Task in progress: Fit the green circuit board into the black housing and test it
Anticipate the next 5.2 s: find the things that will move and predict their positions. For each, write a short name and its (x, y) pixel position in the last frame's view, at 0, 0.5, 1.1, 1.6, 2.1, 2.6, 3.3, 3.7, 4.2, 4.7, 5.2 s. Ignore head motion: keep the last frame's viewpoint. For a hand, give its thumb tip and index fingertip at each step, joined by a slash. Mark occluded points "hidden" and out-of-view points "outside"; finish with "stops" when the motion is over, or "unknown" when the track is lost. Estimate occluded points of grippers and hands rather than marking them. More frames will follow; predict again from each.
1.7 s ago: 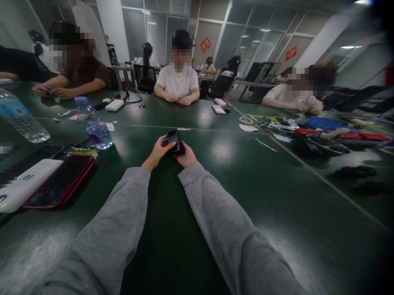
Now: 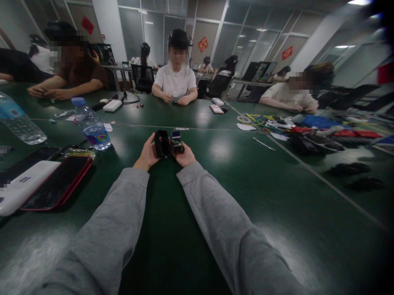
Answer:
green circuit board: (177, 142) (175, 142) (174, 142) (174, 142) (174, 142) (174, 142) (176, 142) (176, 143) (175, 143) (174, 140) (163, 140)
right hand: (181, 141)/(174, 137) (179, 141)/(172, 138) (178, 141)/(171, 138) (178, 141)/(172, 138) (178, 141)/(172, 139) (178, 141)/(172, 139) (179, 140)/(176, 139) (180, 141)/(177, 137) (180, 141)/(180, 136) (176, 141)/(175, 135) (169, 141)/(164, 136)

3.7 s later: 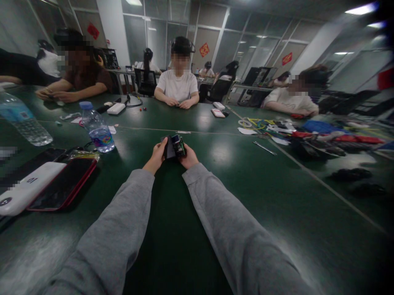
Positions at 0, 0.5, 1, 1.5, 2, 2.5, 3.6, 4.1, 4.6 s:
black plastic housing: (170, 148) (170, 149) (170, 149) (161, 150) (161, 150) (162, 149) (176, 146) (179, 145) (175, 143)
green circuit board: (179, 146) (178, 146) (177, 144) (166, 143) (164, 146) (166, 146) hidden hidden hidden
left hand: (167, 139)/(166, 142) (167, 139)/(164, 141) (167, 138)/(166, 141) (159, 138)/(167, 141) (158, 138)/(168, 142) (160, 138)/(170, 140) (172, 147)/(172, 137) (178, 143)/(174, 135) (180, 145)/(166, 133)
right hand: (183, 144)/(180, 140) (182, 144)/(182, 139) (178, 144)/(178, 139) (172, 144)/(167, 139) (175, 143)/(171, 139) (180, 140)/(175, 141) (182, 144)/(179, 143) stops

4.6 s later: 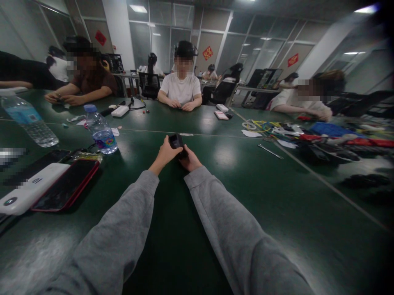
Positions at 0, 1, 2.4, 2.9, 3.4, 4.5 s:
black plastic housing: (177, 145) (162, 144) (167, 150) (167, 149) (167, 151) (162, 151)
green circuit board: hidden (181, 147) (179, 147) (177, 145) (175, 145) (164, 146)
left hand: (181, 148)/(168, 135) (156, 138)/(163, 140) (163, 141)/(168, 143) (163, 141)/(166, 143) (165, 141)/(166, 141) (157, 142)/(167, 142)
right hand: (184, 145)/(179, 146) (184, 148)/(179, 143) (183, 146)/(183, 143) (181, 144)/(181, 140) (171, 146)/(174, 140) (180, 146)/(176, 147)

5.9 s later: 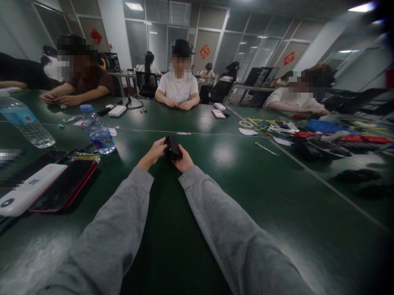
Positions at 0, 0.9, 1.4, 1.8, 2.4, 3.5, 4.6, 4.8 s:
black plastic housing: (173, 147) (175, 149) (173, 148) (169, 146) (155, 143) (156, 147) (161, 149) (161, 149)
left hand: (168, 146)/(169, 137) (171, 145)/(171, 140) (177, 146)/(169, 139) (172, 144)/(166, 137) (153, 136)/(159, 137) (151, 137)/(164, 139) stops

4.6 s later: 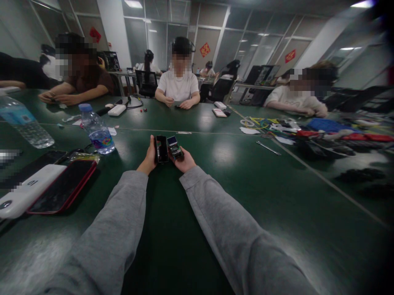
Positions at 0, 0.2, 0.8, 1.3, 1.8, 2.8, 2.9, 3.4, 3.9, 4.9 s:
black plastic housing: (161, 149) (161, 149) (161, 149) (160, 148) (164, 149) (162, 150) (162, 150) (162, 150) (163, 151) (167, 156)
green circuit board: (175, 148) (175, 149) (175, 149) (177, 145) (172, 139) (164, 146) (164, 146) (165, 147) (165, 147) (171, 152)
left hand: (152, 136)/(164, 141) (152, 136)/(164, 140) (151, 136)/(163, 140) (151, 138)/(160, 141) (155, 140)/(167, 141) (154, 140)/(166, 142) (154, 141)/(166, 141) (154, 141)/(166, 141) (157, 138)/(166, 142) (165, 146)/(170, 147)
right hand: (178, 146)/(173, 143) (179, 146)/(172, 143) (178, 146)/(172, 144) (181, 144)/(180, 139) (174, 139)/(177, 132) (179, 142)/(178, 140) (183, 144)/(180, 143) (184, 144)/(180, 143) (185, 145)/(183, 144) (181, 148)/(175, 146)

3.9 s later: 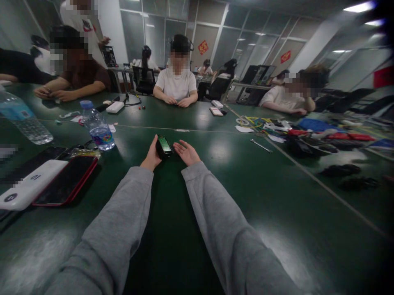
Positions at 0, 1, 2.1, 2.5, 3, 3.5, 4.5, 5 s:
black plastic housing: (163, 147) (166, 153) (175, 149) (177, 150) (163, 167) (149, 169) (152, 172) (156, 174)
green circuit board: (164, 144) (171, 149) hidden hidden (174, 169) (182, 169) stops
left hand: (157, 135)/(166, 139) (165, 143)/(169, 143) (171, 140)/(171, 135) (181, 154)/(175, 141) (166, 170)/(158, 158) (145, 167)/(148, 162) (146, 164)/(155, 164) (151, 165)/(157, 166)
right hand: (184, 143)/(182, 141) (180, 145)/(174, 142) (180, 148)/(175, 145) (181, 149)/(178, 149) (174, 164)/(175, 161) (185, 167)/(181, 166) (184, 168)/(182, 167) (180, 170)/(186, 163)

